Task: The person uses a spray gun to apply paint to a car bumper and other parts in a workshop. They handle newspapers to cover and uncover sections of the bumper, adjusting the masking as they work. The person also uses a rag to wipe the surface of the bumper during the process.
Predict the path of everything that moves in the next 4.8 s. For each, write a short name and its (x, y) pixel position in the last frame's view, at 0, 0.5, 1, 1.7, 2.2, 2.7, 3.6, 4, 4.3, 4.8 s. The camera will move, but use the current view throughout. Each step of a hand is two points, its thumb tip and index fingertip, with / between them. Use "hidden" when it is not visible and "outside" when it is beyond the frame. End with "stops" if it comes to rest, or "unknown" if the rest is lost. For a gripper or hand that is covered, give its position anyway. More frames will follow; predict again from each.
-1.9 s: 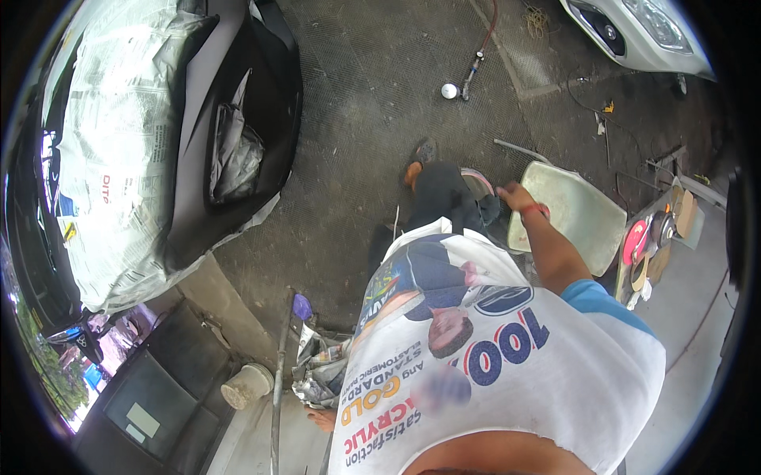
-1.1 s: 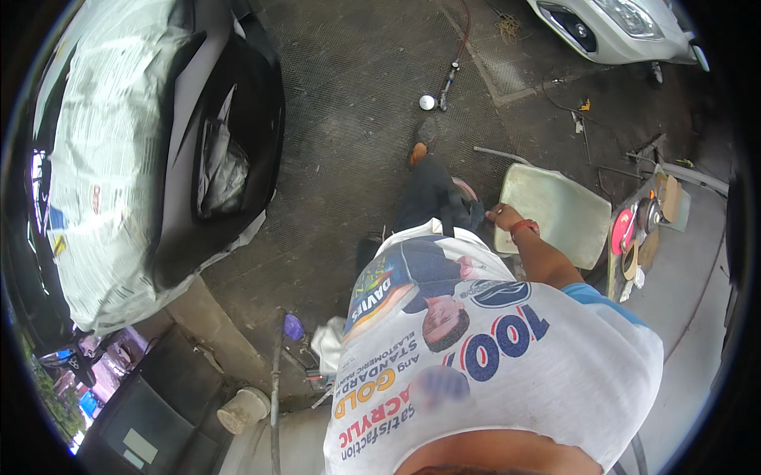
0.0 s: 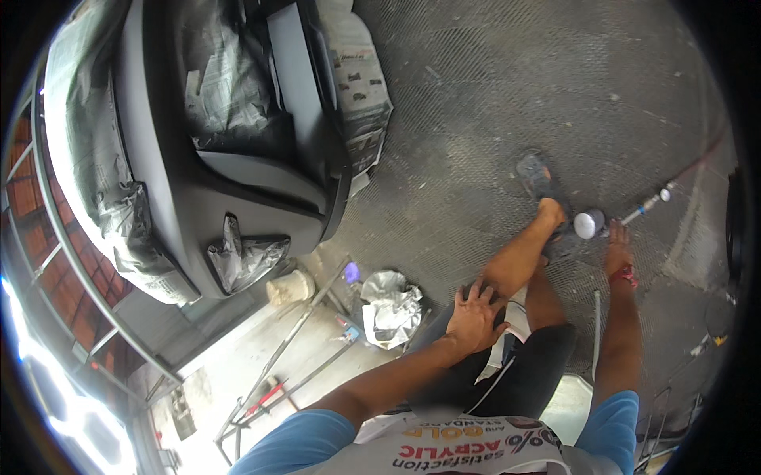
metal spray gun with paint cup: (602, 226) (607, 233) (591, 157) (453, 90) (408, 75) (436, 56) (424, 56) (411, 123) (381, 202) (369, 206)
left hand: (505, 326)/(502, 297) (498, 314)/(493, 289) (526, 313)/(518, 288) (576, 409)/(585, 396) (448, 169)/(432, 160) (446, 392)/(448, 393) (299, 367)/(270, 363) (366, 205)/(348, 219) (351, 192)/(337, 206) (366, 169)/(344, 181)
right hand: (610, 248)/(613, 219) (618, 238)/(617, 235) (605, 186)/(598, 173) (466, 133)/(467, 111) (417, 100)/(410, 85) (439, 100)/(425, 60) (432, 65)/(423, 55) (422, 131)/(426, 130) (391, 215)/(385, 193) (376, 226)/(375, 194)

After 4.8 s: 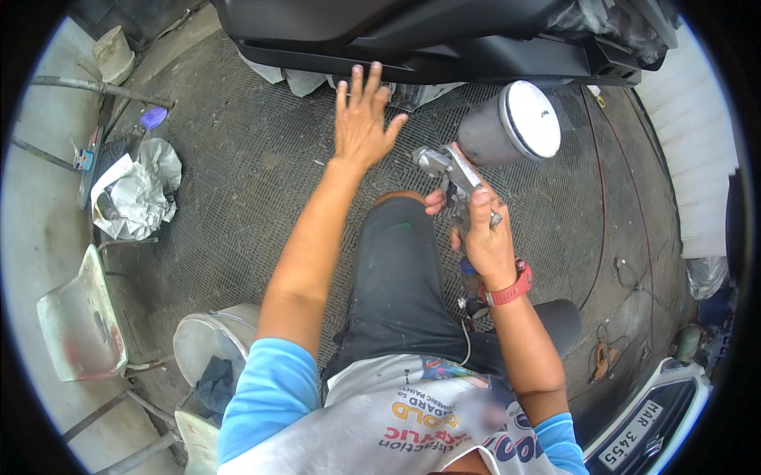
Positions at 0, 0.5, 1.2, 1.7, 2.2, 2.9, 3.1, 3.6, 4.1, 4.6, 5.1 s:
metal spray gun with paint cup: (470, 157) (456, 160) (455, 154) (446, 129) (429, 114) (426, 108) (432, 109) (425, 103) (428, 104) (421, 101) (432, 104)
left hand: (401, 115)/(379, 86) (410, 133)/(392, 100) (344, 73)/(330, 88) (374, 69)/(333, 84) (360, 66)/(325, 82) (401, 90)/(367, 89) (374, 104)/(347, 87) (410, 106)/(392, 69) (376, 95)/(349, 61) (389, 103)/(371, 65) (426, 95)/(381, 70)
right hand: (481, 182)/(452, 152) (468, 182)/(442, 154) (468, 176)/(442, 151) (452, 142)/(425, 136) (434, 122)/(408, 129) (438, 114)/(408, 129) (440, 116)/(409, 130) (440, 111)/(405, 131) (439, 113)/(405, 134) (433, 111)/(399, 133) (447, 114)/(414, 123)

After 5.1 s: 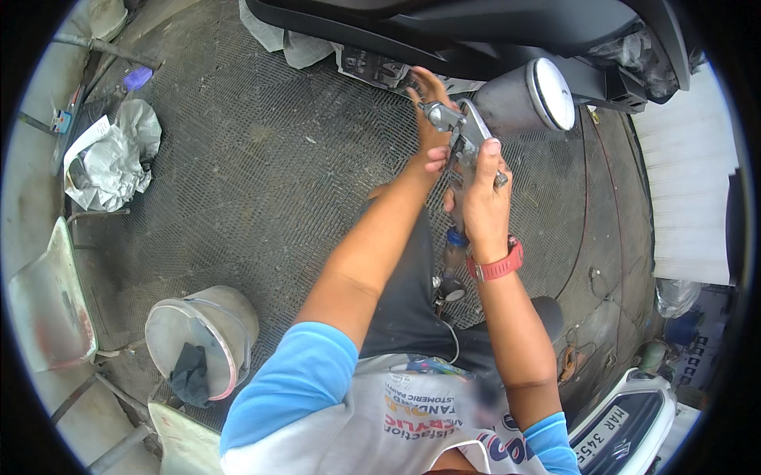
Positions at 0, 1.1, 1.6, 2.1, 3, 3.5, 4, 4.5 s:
metal spray gun with paint cup: (478, 119) (490, 129) (476, 128) (486, 131) (534, 160) (459, 156) (489, 156) (525, 171)
dark gray rag: (190, 374) (190, 374) (190, 374) (190, 374) (190, 374) (187, 369) (109, 327) (274, 112)
left hand: (449, 96)/(410, 61) (404, 244)/(401, 209) (441, 225)/(444, 214) (426, 193)/(439, 191) (439, 174)/(433, 157) (183, 382)/(165, 386) (62, 333)/(78, 318) (240, 89)/(246, 89)
right hand: (496, 136)/(451, 130) (506, 150)/(462, 134) (488, 147)/(446, 137) (497, 145)/(451, 143) (552, 181)/(510, 145) (479, 179)/(434, 158) (508, 179)/(466, 153) (542, 197)/(491, 173)

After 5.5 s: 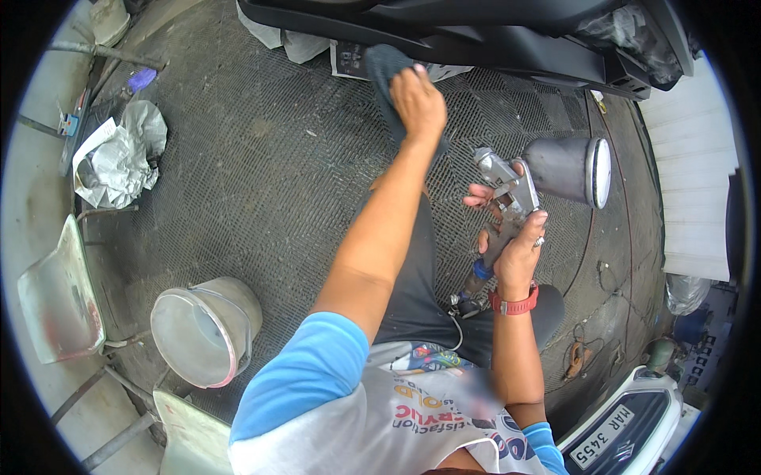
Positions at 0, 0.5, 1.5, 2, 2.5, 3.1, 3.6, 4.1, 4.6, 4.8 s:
metal spray gun with paint cup: (526, 178) (516, 168) (479, 111) (470, 111) (500, 120) (496, 132) (514, 141) (505, 143) (512, 147) (511, 146)
dark gray rag: (388, 77) (346, 77) (167, 242) (183, 294) (193, 283) stops
left hand: (419, 65)/(414, 77) (411, 61)/(404, 72) (130, 237)/(138, 225) (165, 303)/(161, 310) (155, 278)/(141, 296) (341, 82)/(328, 57) (449, 118)/(447, 98) (338, 79)/(322, 61) (422, 112)/(421, 89) (421, 115)/(426, 92)
right hand: (548, 209)/(507, 166) (544, 203)/(503, 159) (485, 131)/(450, 112) (476, 130)/(451, 108) (493, 136)/(480, 112) (496, 156)/(478, 125) (519, 167)/(495, 133) (507, 167)/(485, 134) (511, 172)/(493, 140) (511, 173)/(494, 139)

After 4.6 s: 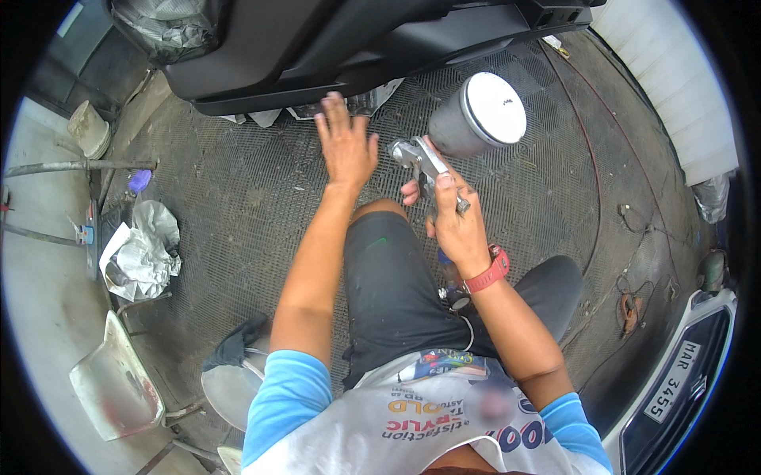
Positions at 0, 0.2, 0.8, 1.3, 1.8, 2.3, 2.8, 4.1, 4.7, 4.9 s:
metal spray gun with paint cup: (436, 145) (433, 145) (446, 151) (497, 156) (520, 143) (548, 107) (609, 100) (651, 87) (625, 77) (627, 72)
left hand: (373, 140)/(363, 121) (374, 143)/(369, 122) (375, 140)/(365, 121) (409, 122)/(394, 101) (408, 126)/(396, 99) (526, 230)/(501, 204) (563, 224)/(556, 205) (606, 265)/(582, 261) (535, 136)/(490, 137) (505, 78)/(438, 70)
right hand: (437, 170)/(422, 145) (436, 171)/(421, 144) (449, 178)/(435, 149) (492, 186)/(481, 148) (522, 172)/(501, 134) (551, 129)/(538, 101) (609, 103)/(601, 98) (658, 93)/(642, 85) (650, 101)/(627, 91) (662, 101)/(629, 88)

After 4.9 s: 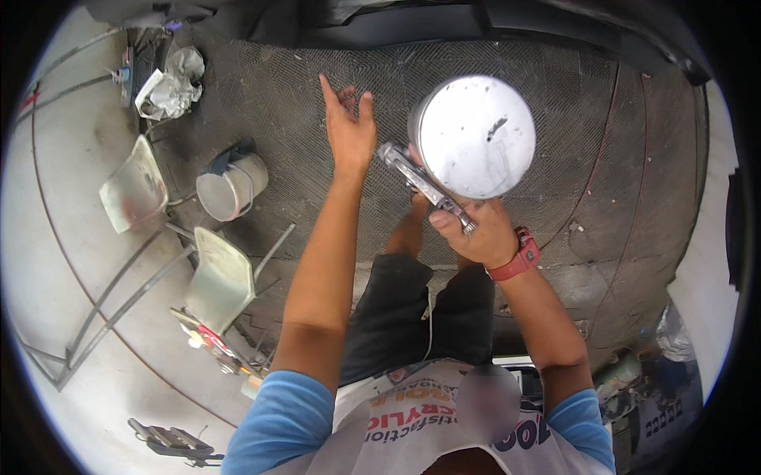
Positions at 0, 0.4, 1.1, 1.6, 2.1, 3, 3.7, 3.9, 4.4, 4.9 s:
metal spray gun with paint cup: (438, 166) (389, 103) (412, 113) (349, 120) (324, 118) (285, 94) (289, 97) (291, 98) (295, 105) (300, 106)
left hand: (370, 98)/(321, 81) (355, 49)/(289, 36) (406, 177)/(388, 138) (334, 83)/(297, 61) (330, 54)/(295, 16) (321, 53)/(287, 27) (317, 59)/(281, 33) (321, 60)/(285, 34) (336, 68)/(302, 36) (336, 66)/(299, 39)
right hand: (421, 216)/(426, 178) (383, 166)/(376, 97) (396, 173)/(409, 103) (337, 182)/(349, 103) (297, 163)/(326, 111) (238, 127)/(314, 94) (245, 127)/(318, 91) (246, 130)/(321, 92) (252, 138)/(322, 97) (267, 145)/(317, 101)

